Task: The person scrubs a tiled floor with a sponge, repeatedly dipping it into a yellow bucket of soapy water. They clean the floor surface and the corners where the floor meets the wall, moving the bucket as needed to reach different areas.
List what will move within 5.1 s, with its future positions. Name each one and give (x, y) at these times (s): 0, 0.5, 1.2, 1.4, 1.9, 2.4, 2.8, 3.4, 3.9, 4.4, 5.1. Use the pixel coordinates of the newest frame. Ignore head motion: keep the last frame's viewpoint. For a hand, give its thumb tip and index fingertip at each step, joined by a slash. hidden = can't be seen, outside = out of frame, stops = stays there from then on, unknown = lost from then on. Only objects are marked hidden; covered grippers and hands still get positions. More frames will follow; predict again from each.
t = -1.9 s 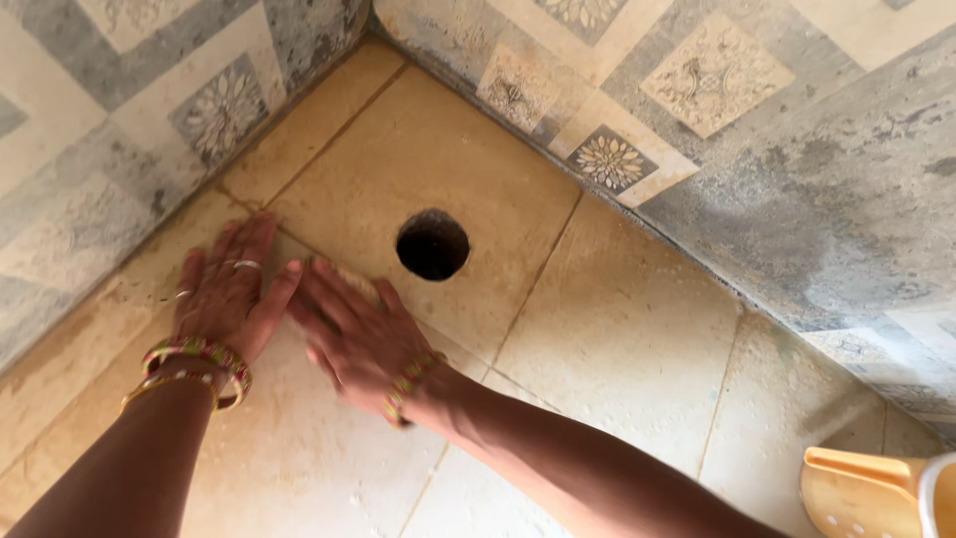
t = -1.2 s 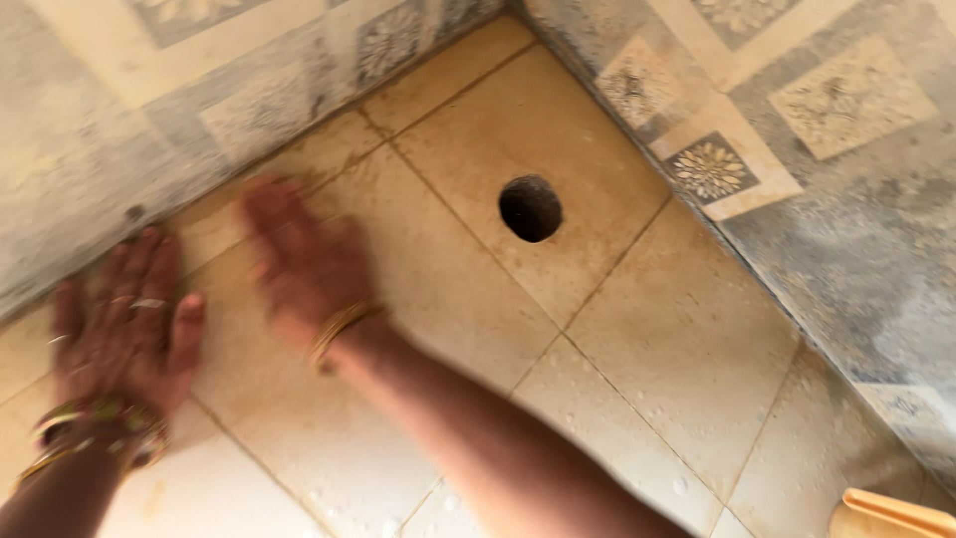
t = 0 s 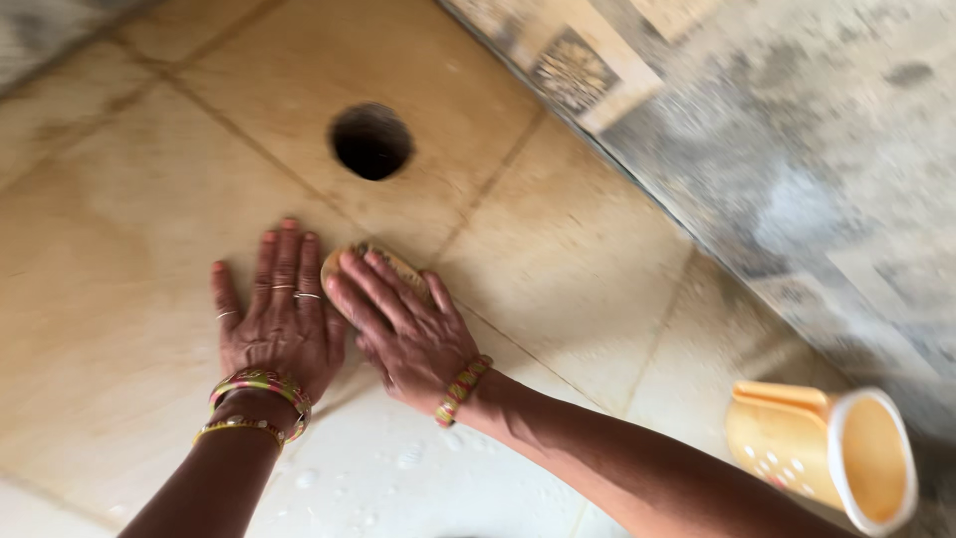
tan oval scrub brush: (376, 287) (533, 211) (650, 284) (633, 256) (613, 259) (727, 327) (777, 362) (544, 156) (546, 223) (622, 245) (603, 327)
left hand: (337, 306)/(305, 238) (454, 284)/(445, 221) (456, 297)/(465, 240) (457, 299)/(465, 240) (534, 294)/(517, 228) (660, 340)/(679, 299) (652, 319)/(672, 279) (470, 209)/(468, 156) (445, 203)/(439, 156) (463, 213)/(461, 168) (496, 281)/(501, 209)
right hand: (368, 338)/(338, 275) (498, 231)/(520, 175) (618, 291)/(653, 253) (595, 264)/(629, 228) (579, 287)/(599, 234) (688, 326)/(735, 298) (739, 347)/(785, 333) (510, 168)/(537, 120) (519, 252)/(531, 197) (589, 256)/(625, 212) (575, 364)/(582, 307)

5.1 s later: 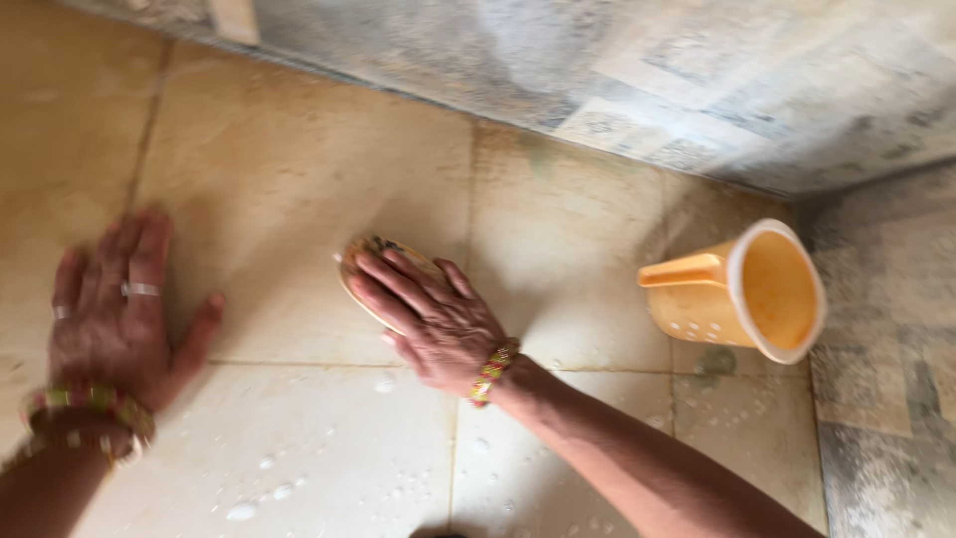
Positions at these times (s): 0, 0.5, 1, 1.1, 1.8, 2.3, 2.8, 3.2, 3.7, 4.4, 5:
tan oval scrub brush: (393, 282) (496, 266) (455, 260) (474, 292) (470, 218) (562, 368) (600, 341) (631, 378) (659, 373) (667, 355) (634, 330)
yellow mug with white rim: (739, 294) (739, 294) (739, 294) (739, 294) (739, 294) (739, 294) (739, 294) (739, 294) (739, 294) (739, 294) (763, 271)
left hand: (223, 305)/(169, 216) (474, 303)/(479, 240) (453, 309)/(437, 234) (470, 338)/(475, 256) (483, 250)/(476, 184) (563, 403)/(581, 343) (598, 377)/(616, 316) (625, 415)/(651, 356) (640, 409)/(678, 358) (659, 391)/(687, 337) (625, 391)/(626, 355)
right hand: (385, 337)/(349, 278) (537, 282)/(543, 243) (527, 292)/(551, 239) (520, 296)/(551, 239) (524, 291)/(559, 242) (581, 384)/(607, 330) (629, 415)/(674, 361) (653, 421)/(698, 375) (685, 424)/(718, 392) (706, 430)/(756, 407) (712, 327)/(754, 304)

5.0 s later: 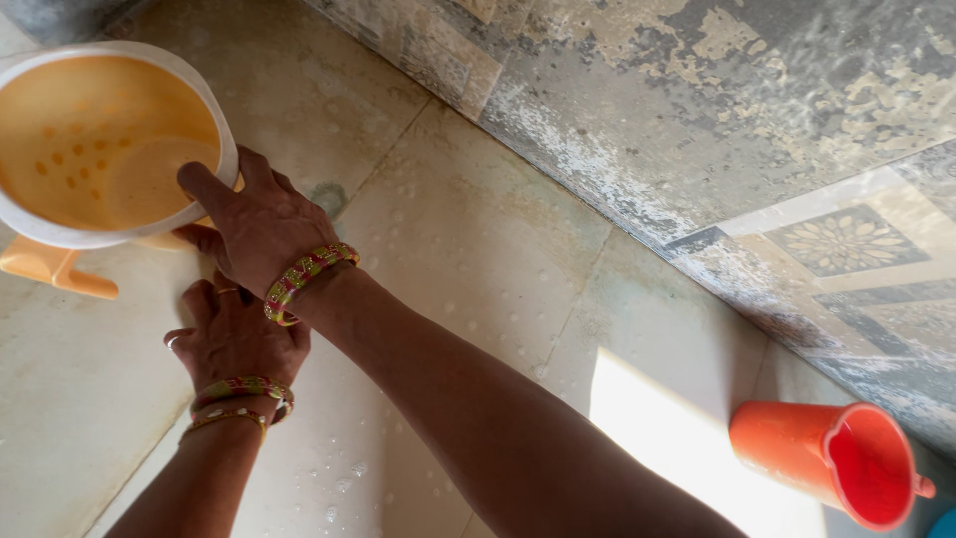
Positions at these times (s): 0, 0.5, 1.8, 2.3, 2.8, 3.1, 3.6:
tan oval scrub brush: (227, 281) (285, 306) (677, 504) outside outside outside outside
yellow mug with white rim: (112, 149) (378, 161) outside outside outside outside outside
left hand: (297, 325)/(263, 298) (318, 354)/(257, 260) outside/(689, 447) outside outside outside outside
right hand: (195, 241)/(187, 174) (403, 247)/(423, 219) outside outside outside outside outside

